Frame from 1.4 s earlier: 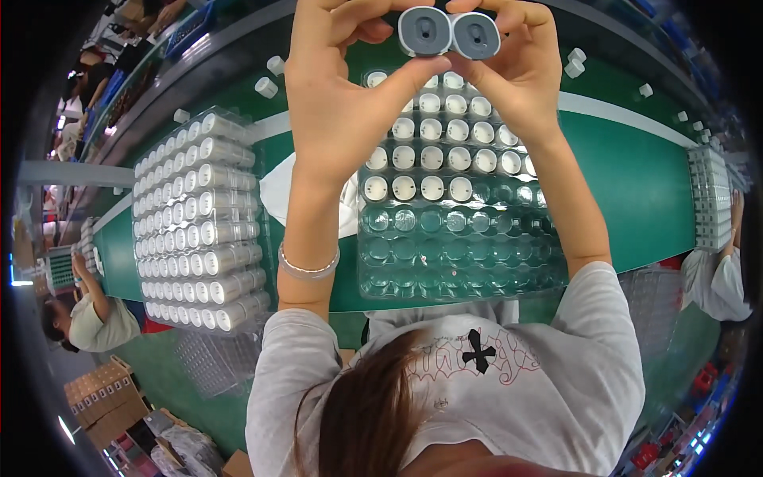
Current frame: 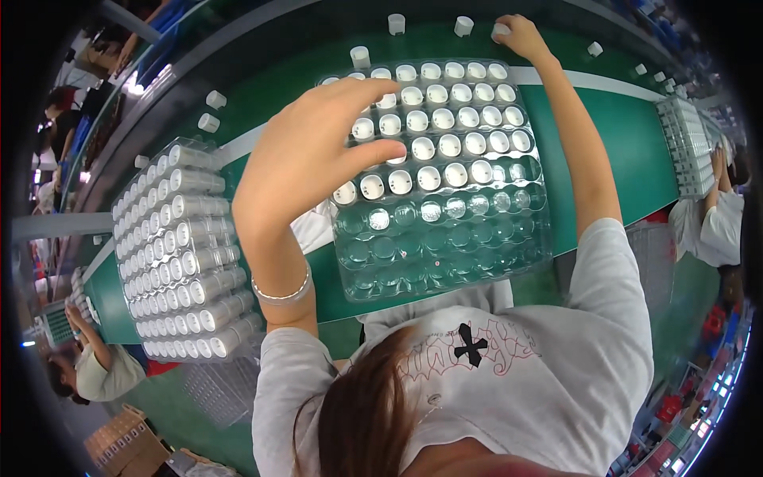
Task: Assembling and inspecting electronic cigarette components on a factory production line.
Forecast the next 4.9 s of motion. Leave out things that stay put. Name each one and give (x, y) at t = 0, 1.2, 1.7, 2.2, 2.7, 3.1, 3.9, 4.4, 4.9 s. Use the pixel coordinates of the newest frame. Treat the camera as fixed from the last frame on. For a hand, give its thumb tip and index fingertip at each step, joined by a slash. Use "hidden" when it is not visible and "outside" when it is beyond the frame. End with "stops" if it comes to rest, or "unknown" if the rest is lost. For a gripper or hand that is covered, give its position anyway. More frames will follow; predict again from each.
white e-cigarette with grey end: (360, 57) (394, 61) (400, 61) (387, 72) (389, 76) (376, 73) (378, 65) (380, 72) (495, 155)
white e-cigarette with grey end: (501, 32) (484, 53) (493, 55) (436, 59) (439, 66) (421, 68) (425, 56) (429, 64) (525, 157)
left hand: (394, 145)/(388, 91) (395, 86)/(327, 12) (389, 102)/(370, 23) (386, 80)/(395, 55) (365, 60)/(400, 68) (374, 54)/(390, 65) (405, 85)/(376, 29) (407, 91)/(386, 40) (491, 174)/(507, 148)
right hand: (496, 37)/(497, 20) (488, 89)/(474, 3) (469, 111)/outside (438, 41)/(434, 49) (457, 29)/(439, 67) (429, 45)/(428, 64) (424, 83)/(435, 30) (430, 91)/(441, 38) (529, 172)/(526, 141)

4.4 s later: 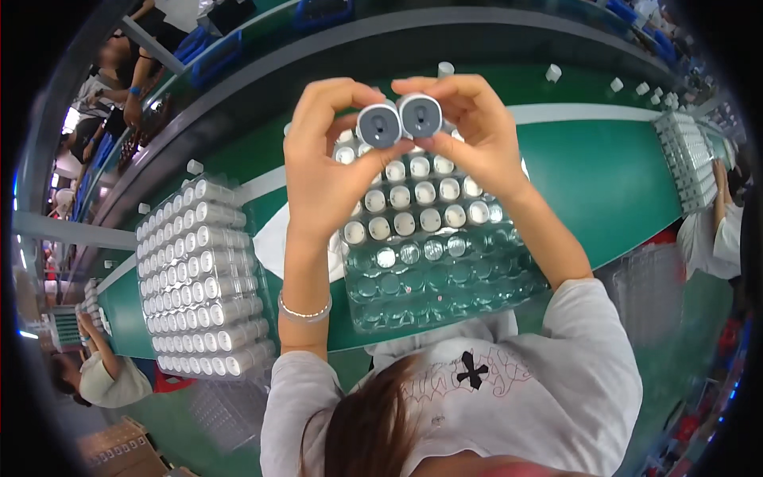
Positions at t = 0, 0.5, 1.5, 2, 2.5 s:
white e-cigarette with grey end: (379, 124) (492, 191) (496, 199) stops
white e-cigarette with grey end: (420, 116) (520, 191) (516, 197) stops
left hand: (403, 140)/(381, 98) (488, 209)/(502, 184) (470, 251)/(480, 219) (467, 253)/(480, 221) (477, 251)/(490, 219)
right hand: (422, 140)/(429, 91) (525, 204)/(521, 175) (519, 180)/(515, 169) (518, 183)/(514, 172) unknown

